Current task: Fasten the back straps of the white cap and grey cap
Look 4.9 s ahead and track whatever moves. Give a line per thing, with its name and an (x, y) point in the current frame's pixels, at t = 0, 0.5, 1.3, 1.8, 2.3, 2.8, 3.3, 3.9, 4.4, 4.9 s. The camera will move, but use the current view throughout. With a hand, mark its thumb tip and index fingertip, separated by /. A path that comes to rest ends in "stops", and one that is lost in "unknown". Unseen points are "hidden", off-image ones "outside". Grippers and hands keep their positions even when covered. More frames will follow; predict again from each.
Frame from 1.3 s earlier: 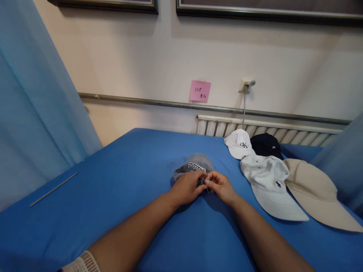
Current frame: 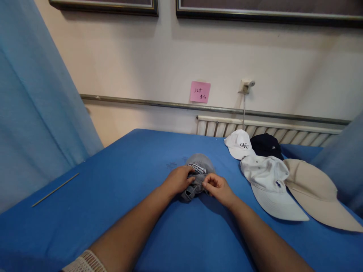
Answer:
grey cap with white lettering: (196, 177) (196, 178) (196, 184) (196, 189) (196, 190) (196, 190) (191, 191) (191, 189) (199, 203) (201, 202)
left hand: (194, 179)/(196, 175) (194, 175)/(196, 172) (197, 167)/(197, 164) (196, 166)/(197, 163) (196, 168)/(199, 167) (192, 165)/(196, 162) (191, 166)/(196, 164) (188, 164)/(193, 161) (191, 169)/(197, 167) (191, 167)/(196, 165)
right hand: (202, 183)/(206, 186) (201, 184)/(206, 187) (206, 178)/(208, 176) (211, 177)/(210, 184) (205, 186)/(202, 180) (210, 185)/(208, 185) (198, 187)/(199, 171) (206, 179)/(203, 171) (206, 180)/(206, 171) (206, 175)/(205, 177)

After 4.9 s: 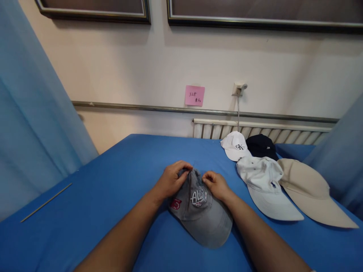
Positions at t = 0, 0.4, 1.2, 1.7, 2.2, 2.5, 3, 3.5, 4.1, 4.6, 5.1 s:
grey cap with white lettering: (199, 208) (198, 211) (199, 214) (203, 208) (203, 207) (203, 207) (202, 208) (203, 209) (198, 209) (196, 215) (195, 215)
left hand: (187, 173)/(193, 171) (186, 172)/(191, 169) (189, 173)/(192, 171) (188, 182)/(189, 176) (182, 170)/(184, 168) (189, 175)/(189, 170) (190, 177)/(193, 173) (194, 181)/(196, 175) (188, 175)/(193, 165) (189, 177)/(196, 172) (192, 177)/(197, 172)
right hand: (203, 179)/(202, 181) (214, 174)/(214, 179) (206, 178)/(206, 180) (213, 174)/(213, 176) (213, 174)/(213, 178) (212, 174)/(212, 177) (210, 175)/(210, 177) (211, 174)/(212, 177) (206, 181)/(204, 182) (202, 188)/(198, 188) (207, 182)/(203, 175)

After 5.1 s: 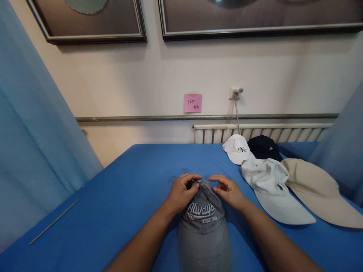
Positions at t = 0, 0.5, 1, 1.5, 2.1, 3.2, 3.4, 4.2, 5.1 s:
grey cap with white lettering: (204, 225) (204, 223) (204, 223) (204, 222) (200, 215) (195, 211) (194, 209) (195, 206) (212, 200)
left hand: (198, 185)/(202, 179) (197, 184)/(201, 179) (197, 185)/(201, 180) (199, 183)/(200, 178) (198, 182)/(197, 178) (201, 183)/(200, 182) (199, 183)/(199, 181) (197, 183)/(198, 181) (213, 165)/(215, 165)
right hand: (213, 189)/(209, 182) (220, 178)/(217, 176) (211, 185)/(212, 187) (216, 180)/(210, 180) (209, 189)/(211, 193) (201, 193)/(200, 198) (200, 194)/(200, 198) (205, 190)/(204, 194) (238, 170)/(236, 166)

